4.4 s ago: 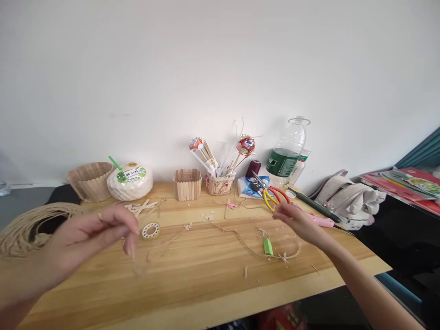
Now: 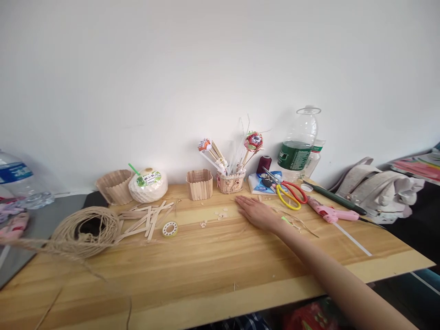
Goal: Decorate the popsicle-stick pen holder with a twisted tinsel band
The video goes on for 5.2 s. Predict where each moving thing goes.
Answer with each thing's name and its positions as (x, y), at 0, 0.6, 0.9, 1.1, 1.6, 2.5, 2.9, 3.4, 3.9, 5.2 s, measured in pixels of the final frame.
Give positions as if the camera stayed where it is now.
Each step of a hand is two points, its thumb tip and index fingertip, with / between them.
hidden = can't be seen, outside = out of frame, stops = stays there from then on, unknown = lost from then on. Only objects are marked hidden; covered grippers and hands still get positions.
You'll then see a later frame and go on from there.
length of jute twine: hidden hidden (161, 254) (194, 237) (229, 238) (210, 252) (212, 259) (210, 258) (208, 252) (207, 247)
right hand: (240, 210)/(235, 200) (249, 206)/(248, 199) (202, 207)/(183, 199) (203, 194)/(204, 211) (239, 169)/(248, 181) (227, 227)/(224, 219) (225, 232)/(227, 227) (227, 227)/(219, 226) (226, 223)/(221, 229) (222, 223)/(215, 225)

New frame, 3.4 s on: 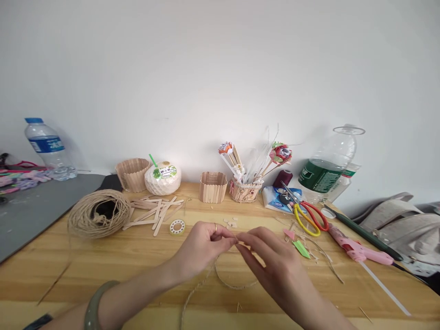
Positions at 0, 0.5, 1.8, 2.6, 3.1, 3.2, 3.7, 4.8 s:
length of jute twine: (221, 273) (219, 265) (219, 260) (221, 270) (223, 274) (223, 275) (225, 275) (223, 264)
left hand: (236, 237)/(239, 245) (237, 234)/(238, 243) (230, 235)/(239, 236) (233, 239)/(243, 240) (235, 240)/(244, 243) (236, 240)/(245, 244) (227, 235)/(231, 244) (227, 217)/(228, 232)
right hand: (244, 243)/(235, 239) (242, 238)/(235, 242) (239, 237)/(231, 238) (239, 240)/(232, 241) (242, 241)/(235, 248) (243, 241)/(237, 251) (269, 225)/(274, 247) (248, 224)/(239, 234)

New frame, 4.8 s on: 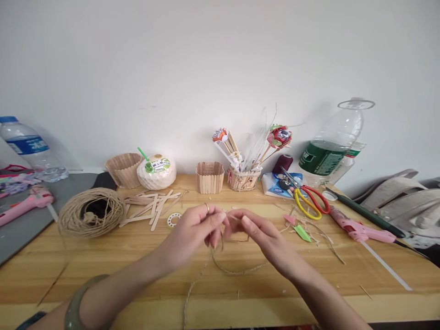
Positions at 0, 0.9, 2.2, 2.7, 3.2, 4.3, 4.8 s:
length of jute twine: (219, 258) (201, 189) (221, 251) (221, 250) (217, 246) (160, 214) (143, 244)
left hand: (222, 210)/(224, 224) (128, 172)/(121, 168) (244, 233)/(243, 229) (245, 240)/(245, 237) (225, 223)/(223, 226) (116, 184)/(114, 183) (126, 206)/(121, 213)
right hand: (245, 215)/(236, 226) (294, 212)/(295, 228) (257, 230)/(248, 222) (249, 240)/(239, 242) (267, 206)/(263, 218) (311, 216)/(308, 217) unknown

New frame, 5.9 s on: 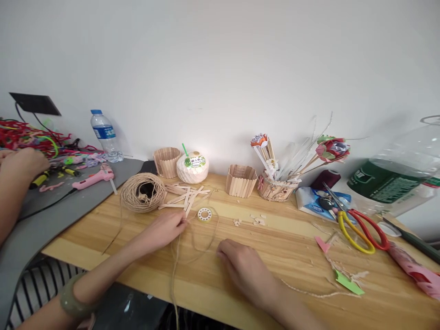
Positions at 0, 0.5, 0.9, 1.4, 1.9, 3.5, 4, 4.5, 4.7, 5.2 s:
length of jute twine: (180, 252) (165, 201) (137, 211) (219, 202) (335, 271) hidden hidden hidden (336, 295) (309, 280)
left hand: (186, 222)/(182, 227) (176, 159)/(172, 164) (158, 142)/(153, 158) (216, 156)/(213, 167) (325, 224)/(323, 239) unknown
right hand: (223, 252)/(223, 264) (239, 241)/(244, 256) (206, 203)/(207, 195) (409, 247)/(397, 238) outside (352, 299)/(348, 265) (332, 250)/(329, 236) (333, 240)/(339, 248) (342, 235)/(342, 242) (306, 213)/(304, 224)

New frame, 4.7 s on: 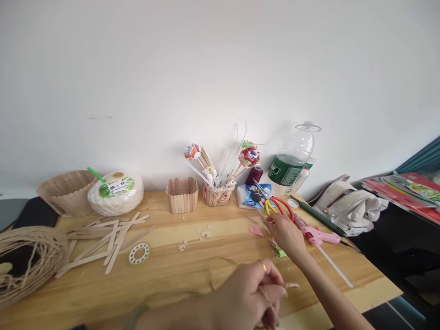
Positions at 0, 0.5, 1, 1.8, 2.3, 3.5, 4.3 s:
length of jute twine: (258, 298) (238, 293) (218, 278) stops
red and yellow scissors: (273, 203) (273, 203) (273, 203) (273, 203) (273, 203) (305, 217) (244, 252)
wooden popsicle stick: hidden (236, 216) (207, 209) (205, 218) (203, 212) (212, 221) (204, 213)
left hand: (281, 286)/(279, 286) (238, 236)/(238, 227) (205, 227)/(210, 235) (194, 237)/(199, 242) (196, 228)/(198, 237) (208, 237)/(207, 252) (202, 232)/(205, 244)
right hand: (267, 220)/(267, 225) (236, 217)/(237, 227) (206, 221)/(204, 226) (205, 234)/(200, 237) (240, 209)/(238, 216) (293, 219)/(304, 220) (251, 265)/(253, 253)

